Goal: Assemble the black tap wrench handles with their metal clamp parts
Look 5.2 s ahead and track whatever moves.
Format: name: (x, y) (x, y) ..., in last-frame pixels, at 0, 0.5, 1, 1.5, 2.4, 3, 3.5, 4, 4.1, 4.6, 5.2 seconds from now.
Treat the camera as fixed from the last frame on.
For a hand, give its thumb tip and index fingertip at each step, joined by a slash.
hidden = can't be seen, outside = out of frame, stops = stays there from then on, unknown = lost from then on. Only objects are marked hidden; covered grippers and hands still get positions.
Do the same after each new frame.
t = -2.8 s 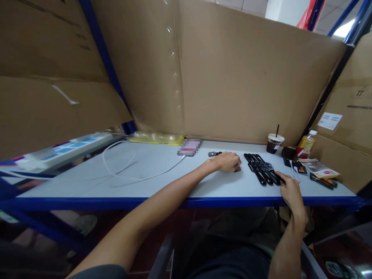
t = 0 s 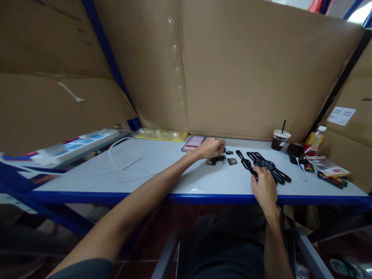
square silver metal plate: (232, 161) (232, 161) (232, 161) (232, 161) (247, 162) (250, 166) (250, 166) stops
left hand: (219, 149)/(222, 149) (217, 151)/(215, 149) (216, 152)/(215, 147) (233, 155)/(234, 153) (247, 160)/(248, 159) (249, 163)/(250, 163) (249, 164)/(250, 164) (248, 166)/(250, 168) (248, 166)/(250, 168) (246, 152)/(249, 153) (214, 147)/(221, 147)
right hand: (256, 175)/(252, 167) (255, 175)/(252, 167) (255, 174)/(254, 167) (259, 176)/(257, 168) (262, 178)/(256, 174) (262, 177)/(257, 171) (261, 177)/(257, 171) (261, 177)/(257, 173) (260, 177)/(257, 175) (258, 174)/(257, 173) (263, 166)/(261, 174)

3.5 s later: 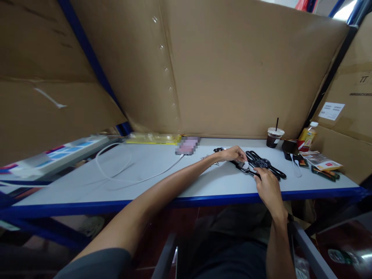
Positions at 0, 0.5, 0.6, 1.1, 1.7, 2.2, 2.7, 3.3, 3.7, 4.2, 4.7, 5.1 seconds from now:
small dark clamp part: hidden hidden hidden hidden hidden hidden (215, 155) (239, 162) (241, 165) hidden hidden hidden
left hand: (244, 163)/(246, 163) (244, 166)/(246, 167) (243, 165)/(246, 167) (241, 151)/(244, 152) (209, 148)/(216, 147) (211, 156)/(214, 154) (214, 157)/(213, 154) (240, 159)/(240, 160) (242, 163)/(242, 164) (228, 150)/(229, 151) (213, 164)/(215, 163) (215, 163)/(216, 165)
right hand: (257, 175)/(252, 169) (256, 176)/(253, 172) (256, 176)/(252, 174) (253, 173)/(253, 171) (258, 164)/(256, 172) (257, 166)/(254, 169) (258, 165)/(254, 169) (257, 165)/(253, 168) (257, 165)/(253, 169) (257, 166)/(254, 169) (258, 167)/(254, 171) (255, 177)/(254, 175)

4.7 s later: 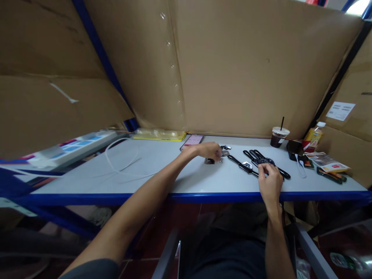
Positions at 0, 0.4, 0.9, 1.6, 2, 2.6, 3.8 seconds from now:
left hand: (217, 161)/(218, 160) (219, 161)/(220, 163) (238, 159)/(236, 163) (239, 162)/(239, 166) (243, 164)/(242, 166) (242, 165)/(242, 167) (242, 163)/(248, 163)
right hand: (262, 166)/(258, 170) (259, 176)/(257, 174) (257, 176)/(255, 172) (255, 175)/(253, 172) (254, 174)/(252, 171) stops

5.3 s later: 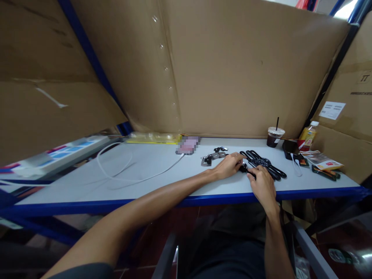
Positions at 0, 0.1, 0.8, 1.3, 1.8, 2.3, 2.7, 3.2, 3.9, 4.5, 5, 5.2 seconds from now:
left hand: (240, 164)/(246, 163) (239, 163)/(245, 165) (237, 165)/(244, 170) (238, 164)/(245, 165) (231, 162)/(241, 161) (232, 164)/(239, 165) (239, 162)/(240, 161) (233, 162)/(245, 161) (233, 169)/(242, 166) (236, 173)/(241, 168) (236, 171)/(239, 168) (236, 171)/(237, 170)

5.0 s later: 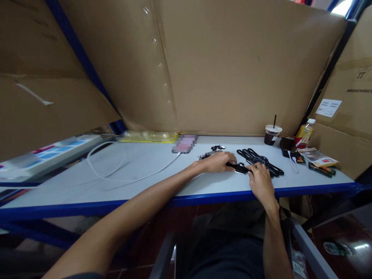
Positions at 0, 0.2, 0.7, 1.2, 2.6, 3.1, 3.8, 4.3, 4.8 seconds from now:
left hand: (233, 169)/(236, 166) (234, 169)/(235, 169) (240, 162)/(236, 159) (239, 161)/(237, 164) (232, 161)/(242, 163) (233, 163)/(239, 168) (233, 163)/(242, 168) (230, 161)/(234, 166) (230, 161)/(233, 166)

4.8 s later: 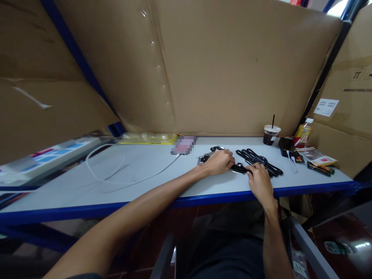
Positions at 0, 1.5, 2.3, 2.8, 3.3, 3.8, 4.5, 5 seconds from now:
left hand: (229, 162)/(232, 167) (234, 162)/(239, 160) (230, 162)/(233, 166) (233, 161)/(237, 162) (242, 166)/(236, 164) (243, 166)/(236, 164) (237, 164)/(240, 165) (238, 159)/(235, 163)

